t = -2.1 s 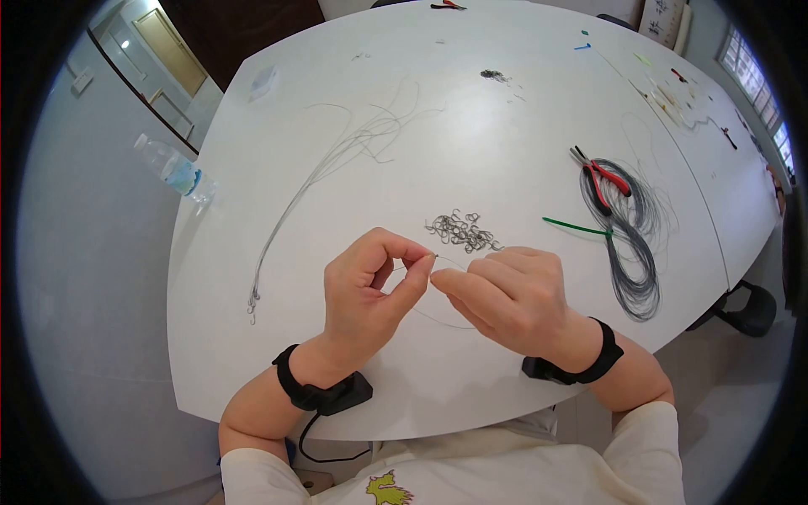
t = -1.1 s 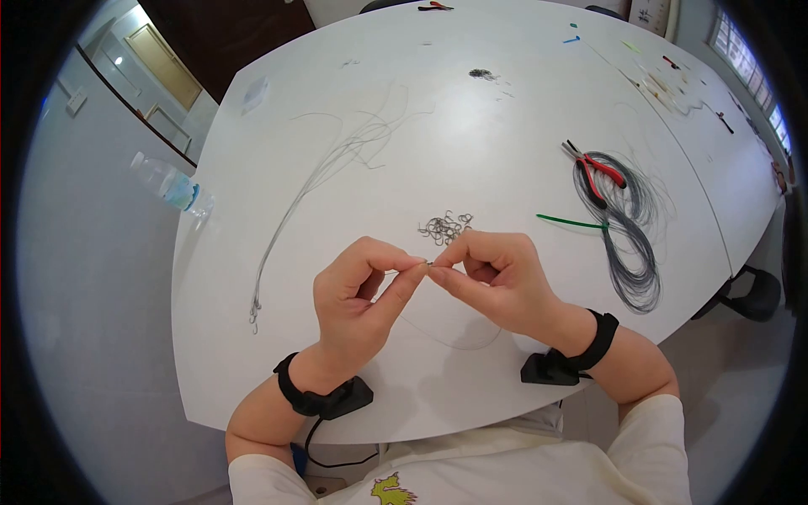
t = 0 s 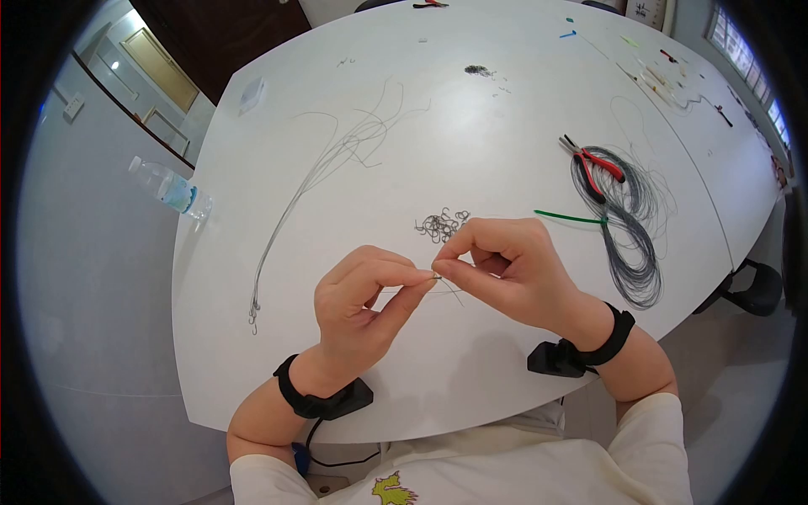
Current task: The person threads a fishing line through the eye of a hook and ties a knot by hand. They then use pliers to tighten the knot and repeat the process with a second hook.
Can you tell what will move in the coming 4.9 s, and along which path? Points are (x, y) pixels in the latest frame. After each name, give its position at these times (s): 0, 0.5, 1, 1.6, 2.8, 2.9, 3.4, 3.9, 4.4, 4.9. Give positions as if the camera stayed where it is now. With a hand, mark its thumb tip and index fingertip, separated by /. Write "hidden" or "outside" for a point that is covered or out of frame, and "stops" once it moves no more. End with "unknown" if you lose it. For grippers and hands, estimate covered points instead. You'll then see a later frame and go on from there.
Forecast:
metal fishing hook: (437, 278) (428, 269) (422, 259) (425, 258) (425, 258) (422, 253) (415, 248) (426, 259) (444, 278) (417, 253)
strand of fishing line: (444, 292) (427, 289) (428, 299) (438, 299) (433, 293) (432, 294) (422, 259) (428, 296) (453, 291) (422, 269)
left hand: (417, 281)/(419, 279) (417, 272)/(412, 274) (412, 266)/(408, 266) (413, 268)/(412, 263) (414, 265)/(410, 263) (412, 262)/(407, 260) (404, 258)/(398, 257) (413, 266)/(407, 264) (426, 278)/(425, 277) (403, 262)/(394, 262)
right hand: (447, 271)/(455, 266) (435, 289)/(432, 276) (431, 278)/(420, 255) (437, 259)/(436, 268) (436, 264)/(438, 265) (433, 265)/(436, 262) (428, 274)/(433, 274) (457, 283)/(455, 278) (447, 244)/(452, 240) (433, 285)/(435, 284)

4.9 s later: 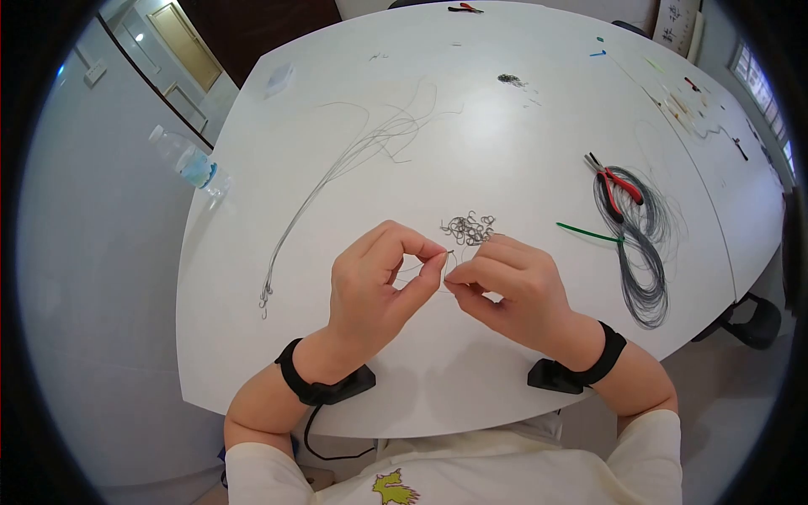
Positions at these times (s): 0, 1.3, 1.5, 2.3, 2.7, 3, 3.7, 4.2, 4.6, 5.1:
metal fishing hook: (449, 251) (450, 254) (459, 273) (448, 254) (458, 271) (470, 279) (451, 257) (475, 288) (470, 287) (310, 172)
strand of fishing line: (452, 268) (453, 267) (460, 294) (449, 299) (456, 298) (472, 294) (452, 278) (485, 297) (483, 301) (396, 211)
left hand: (434, 259)/(426, 258) (432, 257)/(431, 257) (447, 269)/(447, 267) (432, 261)/(429, 262) (444, 270)/(446, 270) (452, 276)/(455, 277) (432, 259)/(434, 259) (457, 287)/(458, 285) (453, 280)/(454, 283) (297, 180)/(318, 173)
right hand: (460, 285)/(464, 284) (458, 290)/(464, 290) (473, 278)/(483, 279) (462, 281)/(467, 280) (477, 286)/(487, 285) (480, 267)/(488, 263) (470, 297)/(465, 296) (486, 268)/(497, 267) (469, 272)/(476, 274) (488, 254)/(499, 253)

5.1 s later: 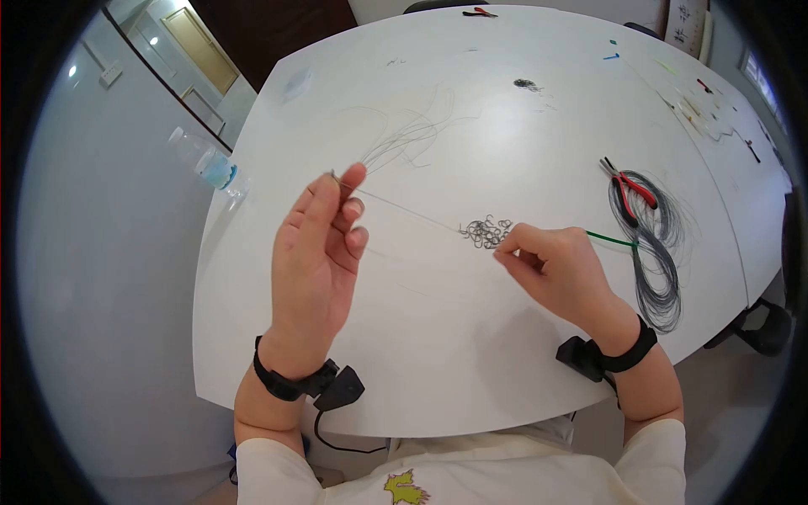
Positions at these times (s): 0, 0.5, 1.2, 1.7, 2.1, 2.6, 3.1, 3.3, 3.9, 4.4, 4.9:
red-handled pliers: (625, 187) (625, 187) (624, 184) (627, 182) (545, 207) (494, 254) (493, 254) (491, 254) (496, 244) (636, 140) (680, 144)
metal fishing hook: (333, 174) (316, 172) (403, 227) (452, 260) (430, 238) (422, 234) (425, 234) (423, 235) (419, 228) (390, 205) (389, 204)
strand of fishing line: (417, 213) (408, 214) (388, 262) (466, 274) (447, 251) (432, 239) (430, 234) (430, 233) (427, 227) (497, 150) (526, 153)
left hand: (321, 182)/(342, 176) (299, 188)/(320, 180) (301, 234)/(303, 248) (437, 261)/(438, 261) (416, 245)/(414, 243) (401, 241)/(399, 236) (403, 241)/(402, 235) (410, 244)/(403, 238) (404, 239)/(401, 236) (380, 210)/(378, 213) (379, 206)/(379, 212)
right hand: (505, 257)/(516, 256) (511, 251)/(521, 249) (617, 186)/(633, 166) (625, 197)/(637, 188) (560, 241)/(564, 201) (508, 284)/(520, 234) (506, 281)/(517, 239) (505, 280)/(517, 240) (511, 271)/(521, 232) (634, 155)/(640, 148) (681, 154)/(682, 159)

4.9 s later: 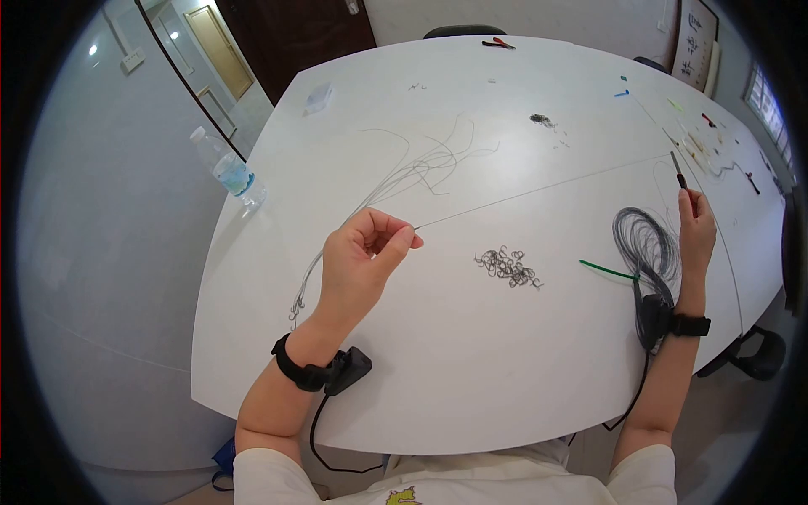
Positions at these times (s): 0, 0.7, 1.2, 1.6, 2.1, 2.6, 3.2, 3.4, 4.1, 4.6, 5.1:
red-handled pliers: (683, 182) (704, 190) (704, 199) (683, 191) (525, 281) (521, 281) (564, 241) (615, 212) (626, 226) stops
metal fishing hook: (415, 229) (419, 233) (423, 237) (436, 247) (456, 270) (458, 272) (449, 273) (456, 281) (484, 305) stops
strand of fishing line: (543, 188) (558, 195) (556, 204) (545, 248) (493, 234) (491, 233) (489, 243) (543, 245) stops
left hand: (406, 229)/(405, 235) (413, 231)/(410, 238) (416, 236)/(415, 242) (424, 248)/(420, 252) (441, 275)/(436, 274) (443, 277)/(438, 276) (433, 273)/(430, 276) (441, 281)/(438, 284) (471, 308)/(467, 306) (472, 302)/(476, 299) (471, 312)/(472, 310)
right hand: (683, 191)/(684, 196) (704, 200)/(704, 207) (703, 205)/(703, 214) (683, 199)/(687, 199) (542, 307)/(549, 266) (538, 303)/(544, 267) (570, 263)/(576, 239) (616, 226)/(627, 219) (509, 319)/(497, 292) (508, 307)/(503, 308) (504, 307)/(499, 310)

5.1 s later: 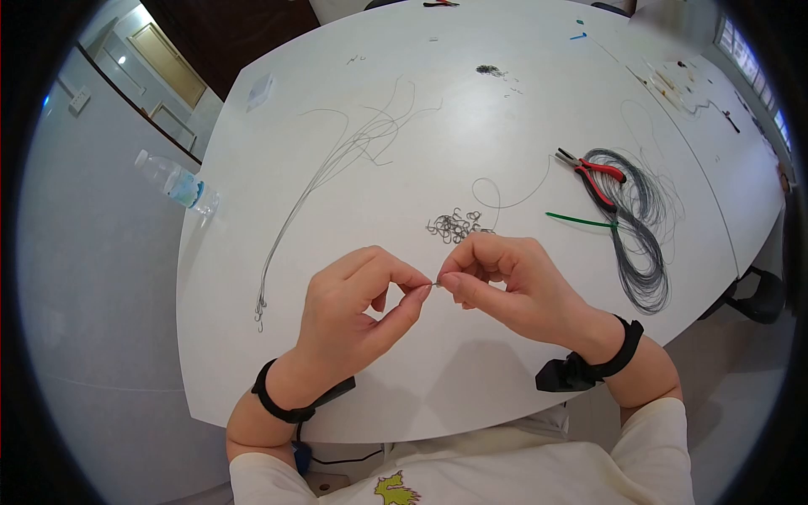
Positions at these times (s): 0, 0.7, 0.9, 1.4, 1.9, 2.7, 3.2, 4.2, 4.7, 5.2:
metal fishing hook: (434, 285) (433, 286) (433, 283) (432, 281) (435, 279) (437, 279) (435, 286) (438, 286) (432, 284) (408, 310)
strand of fishing line: (490, 202) (491, 202) (491, 202) (491, 203) (490, 200) (490, 200) (490, 201) (489, 201) (489, 202) (454, 293)
left hand: (416, 291)/(415, 290) (418, 294)/(412, 294) (419, 290)/(411, 293) (418, 289)/(414, 287) (421, 286)/(416, 286) (405, 268)/(414, 272) (421, 290)/(430, 276) (419, 288)/(419, 293) (419, 289)/(421, 282) (400, 317)/(397, 314)
right hand: (451, 281)/(449, 285) (450, 286)/(447, 287) (450, 287)/(450, 287) (451, 288)/(454, 289) (457, 290)/(454, 285) (457, 282)/(462, 281) (455, 290)/(460, 286) (450, 289)/(452, 288) (451, 284)/(455, 286) (475, 297)/(477, 289)

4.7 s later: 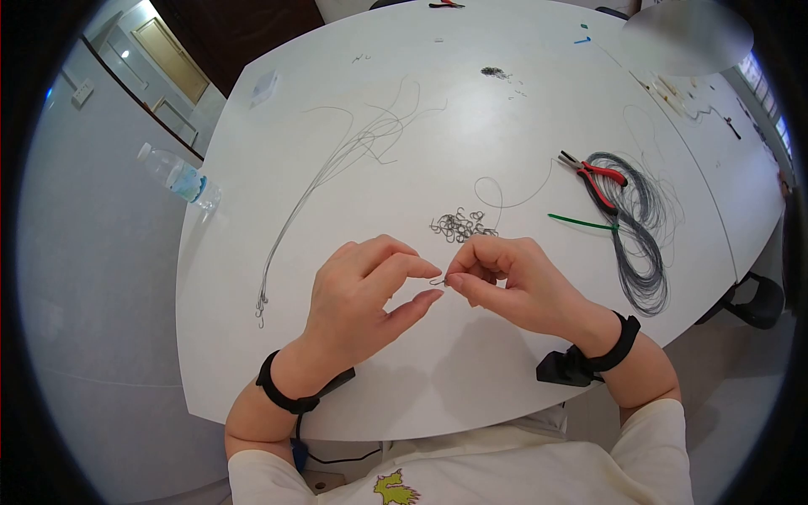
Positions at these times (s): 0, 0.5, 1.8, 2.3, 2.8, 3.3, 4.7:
metal fishing hook: (437, 282) (412, 307) (228, 301) (271, 317) (259, 319) hidden hidden
strand of fishing line: (494, 202) (458, 292) (340, 221) (364, 246) (291, 244) (300, 230) hidden
left hand: (424, 287)/(426, 279) (404, 314)/(401, 311) (222, 306)/(225, 302) (264, 321)/(261, 319) (250, 306)/(253, 298) (264, 316)/(263, 293) (405, 279)/(423, 241)
right hand: (455, 282)/(459, 285) (479, 296)/(482, 287) (474, 132)/(485, 140) (503, 135)/(513, 139) (448, 108)/(440, 86) (542, 239)/(535, 225) (639, 254)/(645, 249)

